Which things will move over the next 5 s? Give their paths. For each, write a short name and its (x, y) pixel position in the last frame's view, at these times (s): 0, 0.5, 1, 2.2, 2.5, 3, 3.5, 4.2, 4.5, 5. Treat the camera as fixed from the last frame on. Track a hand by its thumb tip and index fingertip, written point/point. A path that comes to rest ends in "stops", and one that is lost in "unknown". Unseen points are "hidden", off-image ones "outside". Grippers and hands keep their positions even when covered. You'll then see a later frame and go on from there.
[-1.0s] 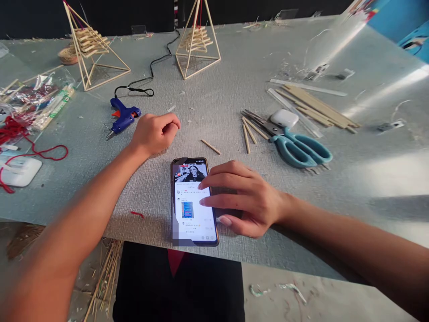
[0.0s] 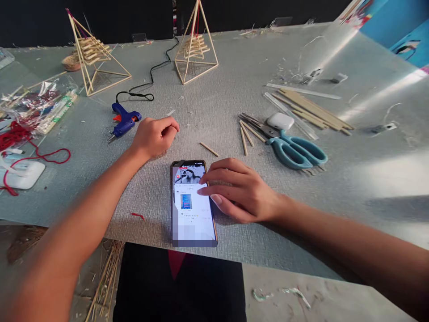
right hand: (213, 196)/(201, 195) (214, 197)/(202, 195) (216, 209)/(202, 203) (211, 182)/(200, 173) (212, 183)/(201, 175) (211, 183)/(201, 175) (210, 196)/(197, 190) (210, 181)/(199, 174) (210, 181)/(200, 173) (212, 213)/(195, 203)

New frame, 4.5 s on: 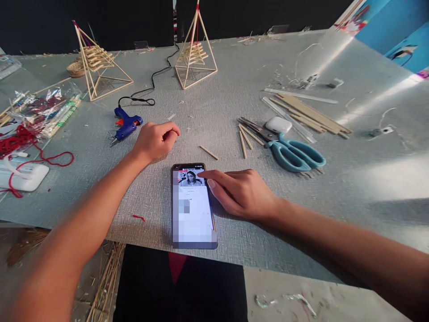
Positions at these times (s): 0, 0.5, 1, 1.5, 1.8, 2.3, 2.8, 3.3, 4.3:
right hand: (210, 184)/(200, 176) (212, 215)/(195, 206) (210, 224)/(190, 208) (213, 225)/(190, 208) (211, 208)/(195, 200) (212, 212)/(194, 202) (211, 207)/(193, 196) (211, 211)/(194, 202) (209, 206)/(193, 198)

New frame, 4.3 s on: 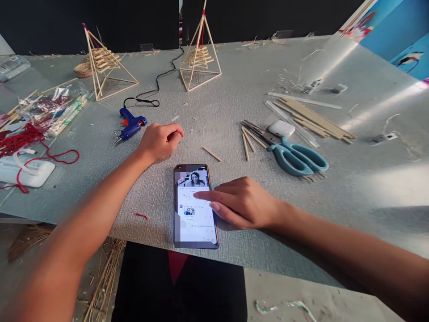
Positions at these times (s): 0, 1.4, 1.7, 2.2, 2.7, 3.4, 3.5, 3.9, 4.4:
right hand: (212, 206)/(195, 198) (220, 231)/(195, 215) (227, 191)/(209, 195) (228, 190)/(212, 196) (223, 239)/(193, 222) (221, 245)/(196, 231) (221, 239)/(197, 225) (216, 205)/(201, 195) (221, 224)/(197, 211)

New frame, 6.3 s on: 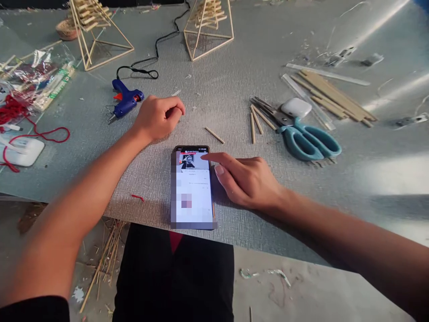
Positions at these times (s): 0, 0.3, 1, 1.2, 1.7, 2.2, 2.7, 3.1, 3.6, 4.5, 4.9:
left hand: (177, 111)/(181, 119) (177, 110)/(181, 118) (176, 115)/(181, 120) (177, 117)/(182, 122) (174, 133)/(181, 138) (176, 134)/(182, 141) (178, 136)/(182, 142) (176, 133)/(181, 139) (172, 134)/(179, 137) (178, 129)/(183, 137) (178, 131)/(183, 137)
right hand: (216, 170)/(203, 160) (217, 170)/(203, 160) (215, 169)/(202, 159) (213, 169)/(202, 159) (212, 176)/(201, 160) (216, 169)/(203, 156) (215, 176)/(201, 161) (216, 175)/(203, 162) (223, 166)/(208, 149) (210, 164)/(204, 137) (218, 165)/(203, 153)

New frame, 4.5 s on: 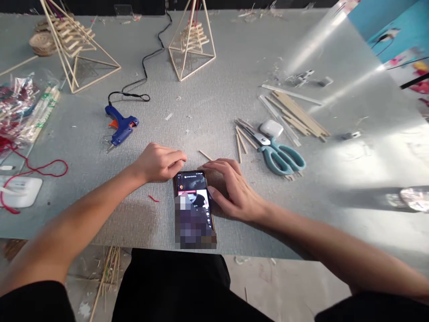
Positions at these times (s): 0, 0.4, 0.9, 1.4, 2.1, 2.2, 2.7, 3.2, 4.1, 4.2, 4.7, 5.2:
right hand: (211, 189)/(204, 167) (217, 191)/(205, 182) (221, 194)/(204, 187) (225, 203)/(202, 200) (222, 205)/(202, 203) (219, 216)/(198, 209) (226, 252)/(202, 242) (224, 251)/(201, 244) (220, 219)/(199, 211) (222, 221)/(199, 212) (221, 235)/(199, 222) (211, 231)/(197, 217)

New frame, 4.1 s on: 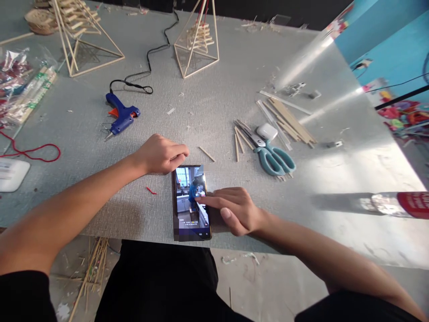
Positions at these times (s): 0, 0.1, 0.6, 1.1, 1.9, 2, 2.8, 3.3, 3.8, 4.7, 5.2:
left hand: (180, 153)/(183, 158) (180, 153)/(183, 158) (180, 153)/(184, 158) (180, 153)/(183, 159) (209, 167)/(224, 180) (211, 168)/(222, 183) (212, 169)/(208, 189) (210, 168)/(201, 190) stops
right hand: (217, 211)/(196, 203) (219, 213)/(196, 204) (218, 226)/(196, 214) (207, 223)/(195, 209) (202, 247)/(194, 227) (202, 246)/(193, 227) (201, 245)/(193, 225) (200, 246)/(193, 224) stops

